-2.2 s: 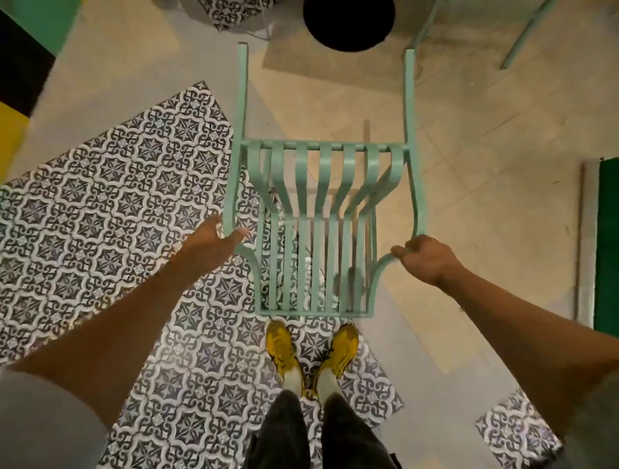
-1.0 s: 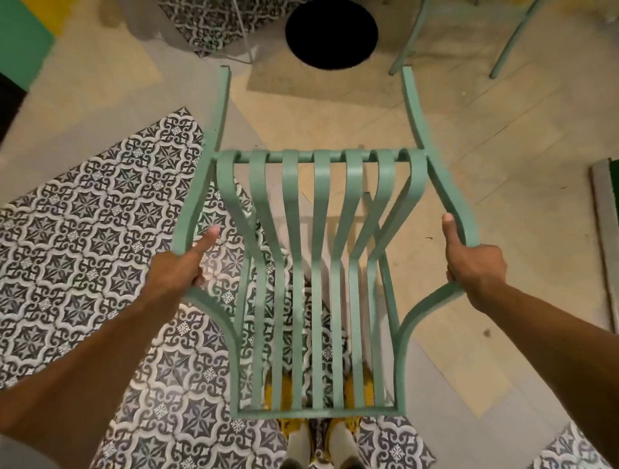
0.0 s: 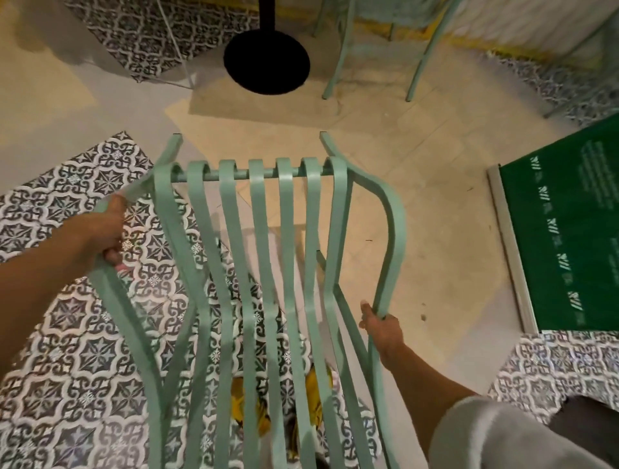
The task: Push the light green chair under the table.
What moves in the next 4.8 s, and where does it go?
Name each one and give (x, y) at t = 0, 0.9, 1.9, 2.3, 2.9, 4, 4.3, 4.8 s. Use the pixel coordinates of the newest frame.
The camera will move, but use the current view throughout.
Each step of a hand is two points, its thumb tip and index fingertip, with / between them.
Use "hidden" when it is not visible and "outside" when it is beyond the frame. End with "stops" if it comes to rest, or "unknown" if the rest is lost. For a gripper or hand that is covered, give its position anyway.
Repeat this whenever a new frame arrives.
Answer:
light green slatted armchair: (266, 295) (265, 285) (264, 292) (264, 276) (263, 266) (249, 265) (262, 250) (260, 188)
left hand: (123, 192)/(120, 231) (162, 308)/(157, 327) (151, 293)/(139, 318) (152, 266)/(135, 275) (155, 295)/(132, 262) (168, 362)/(179, 337) (176, 352)/(189, 322) (179, 280)/(189, 270)
right hand: (361, 303)/(365, 321) (365, 277)/(365, 283) (372, 281)/(386, 298) (365, 248)/(379, 259) (364, 264)/(375, 252) (339, 342)/(348, 323) (351, 332)/(345, 321) (348, 265)/(337, 256)

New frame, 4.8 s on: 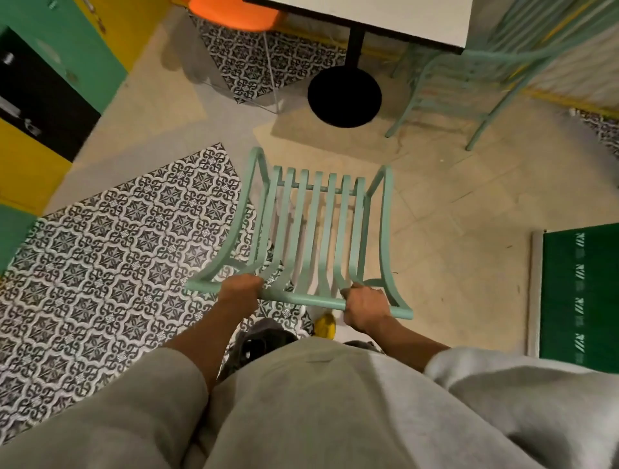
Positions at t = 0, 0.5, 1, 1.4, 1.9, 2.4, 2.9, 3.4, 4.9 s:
light green slatted armchair: (308, 247) (306, 230) (300, 202) (304, 184) (313, 152) (318, 134) (323, 107) (329, 96) (332, 92)
left hand: (251, 292)/(256, 286) (258, 274)/(257, 260) (241, 221)/(247, 217) (248, 187)/(254, 187) (264, 143)/(273, 141) (271, 114)/(277, 116) (285, 78)/(289, 80) (288, 58)/(294, 62) (472, 106)/(465, 94)
right hand: (349, 309)/(345, 300) (347, 277)/(341, 269) (324, 238)/(324, 231) (324, 202)/(325, 197) (336, 158)/(332, 150) (341, 131)/(337, 127) (352, 93)/(344, 91) (357, 77)/(348, 73) (505, 138)/(517, 143)

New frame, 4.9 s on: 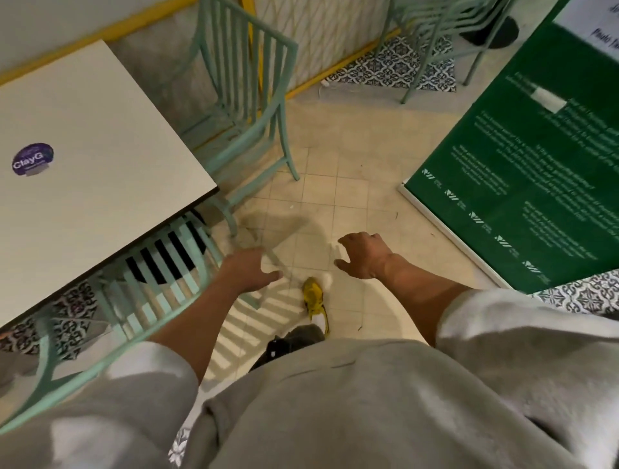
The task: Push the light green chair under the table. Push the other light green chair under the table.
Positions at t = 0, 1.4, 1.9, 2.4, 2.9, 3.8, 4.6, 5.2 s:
light green slatted armchair: (222, 121) (222, 121) (222, 121) (222, 121) (226, 105) (233, 101) (224, 106) (217, 107)
left hand: (285, 271)/(265, 249) (319, 77)/(301, 89) (300, 21)/(276, 39) (278, 22)/(267, 43) (269, 30)/(263, 41) (278, 37)/(267, 45) (264, 45)/(257, 49) (257, 44)/(249, 50)
right hand: (336, 260)/(345, 242) (346, 63)/(344, 62) (304, 11)/(294, 7) outside outside/(224, 4) (250, 6)/(236, 8) (235, 9)/(230, 17) (229, 9)/(221, 14)

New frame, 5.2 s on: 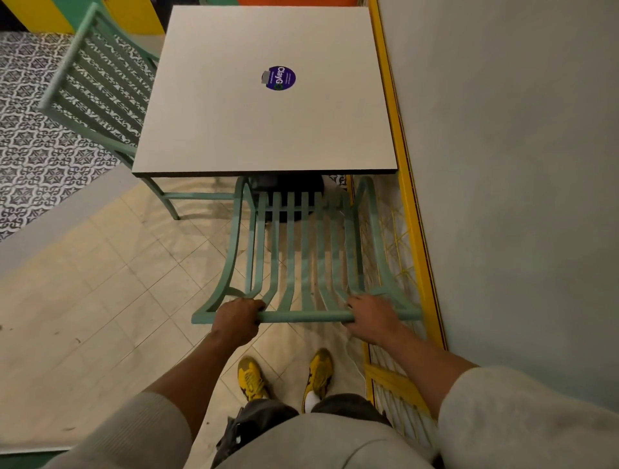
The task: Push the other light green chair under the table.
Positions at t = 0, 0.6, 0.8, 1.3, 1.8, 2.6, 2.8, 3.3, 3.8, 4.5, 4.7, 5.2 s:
light green slatted armchair: (111, 108) (111, 108) (111, 108) (111, 108) (111, 108) (111, 108) (111, 108) (111, 108) (111, 108) (111, 108) (111, 77) (128, 82)
light green slatted armchair: (306, 261) (306, 259) (306, 260) (307, 258) (307, 261) (162, 159) stops
left hand: (259, 315)/(265, 303) (264, 314)/(267, 302) (261, 315)/(266, 301) (266, 315)/(272, 303) (275, 325)/(268, 302) (114, 267)/(105, 243) (48, 239)/(45, 213) outside outside (21, 29)/(52, 18) (51, 33)/(80, 28) (82, 35)/(95, 43)
right hand: (341, 318)/(350, 307) (350, 318)/(358, 306) (356, 317)/(358, 304) (365, 313)/(365, 306) (347, 327)/(357, 304) (134, 251)/(152, 226) (81, 232)/(109, 212) (1, 163)/(41, 153) outside/(40, 87) (24, 55)/(72, 77) (39, 55)/(86, 80) (57, 81)/(70, 89)

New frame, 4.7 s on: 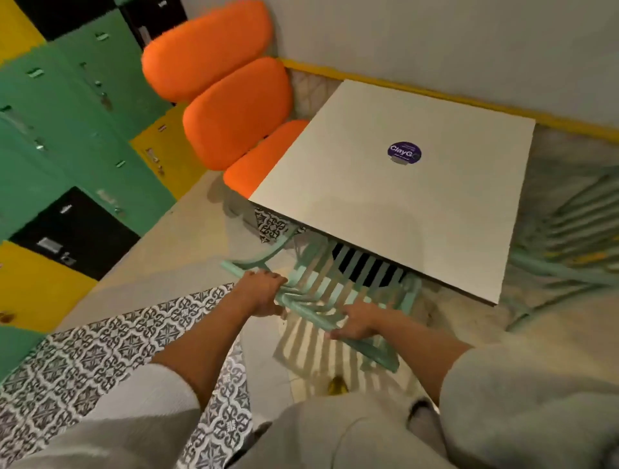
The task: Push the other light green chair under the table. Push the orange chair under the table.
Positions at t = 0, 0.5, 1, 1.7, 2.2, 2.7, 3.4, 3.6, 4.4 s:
light green slatted armchair: (327, 290) (329, 286) (322, 303) (330, 317) (332, 318) (334, 315) (332, 302) stops
left hand: (285, 310)/(282, 280) (262, 293)/(269, 288) (241, 315)/(251, 311) (249, 333)/(258, 332) (246, 336)/(256, 332) (243, 338)/(257, 331) (247, 354)/(258, 315) (221, 329)/(227, 290) (40, 134)/(50, 106)
right hand: (325, 334)/(344, 310) (338, 341)/(345, 336) (324, 380)/(329, 370) (344, 398)/(349, 388) (338, 399)/(345, 389) (334, 399)/(340, 390) (282, 381)/(322, 358) (254, 336)/(292, 311) (82, 127)/(130, 114)

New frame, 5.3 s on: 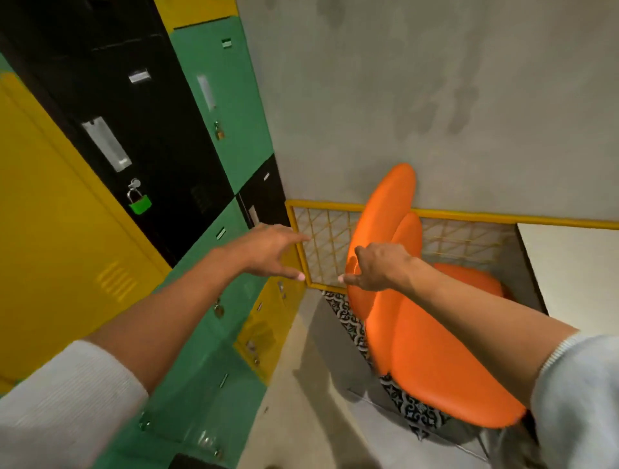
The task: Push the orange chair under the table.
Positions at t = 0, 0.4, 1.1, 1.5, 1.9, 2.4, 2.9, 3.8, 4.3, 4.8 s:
orange padded chair: (406, 309) (406, 309) (423, 289) (422, 299) (426, 298) (413, 295) (435, 300) stops
left hand: (304, 278)/(309, 233) (308, 234)/(338, 205) (357, 197)/(389, 188) (367, 186)/(394, 194) (367, 189)/(387, 188) (354, 193)/(374, 191) (372, 198)/(388, 189) (383, 198)/(394, 185) (382, 197)/(395, 186) (374, 195)/(394, 193)
right hand: (340, 275)/(365, 256) (329, 249)/(359, 252) (349, 221)/(371, 233) (354, 207)/(368, 234) (352, 212)/(366, 234) (346, 220)/(364, 242) (366, 226)/(383, 249) (374, 224)/(392, 249) (375, 224)/(390, 247) (369, 223)/(390, 244)

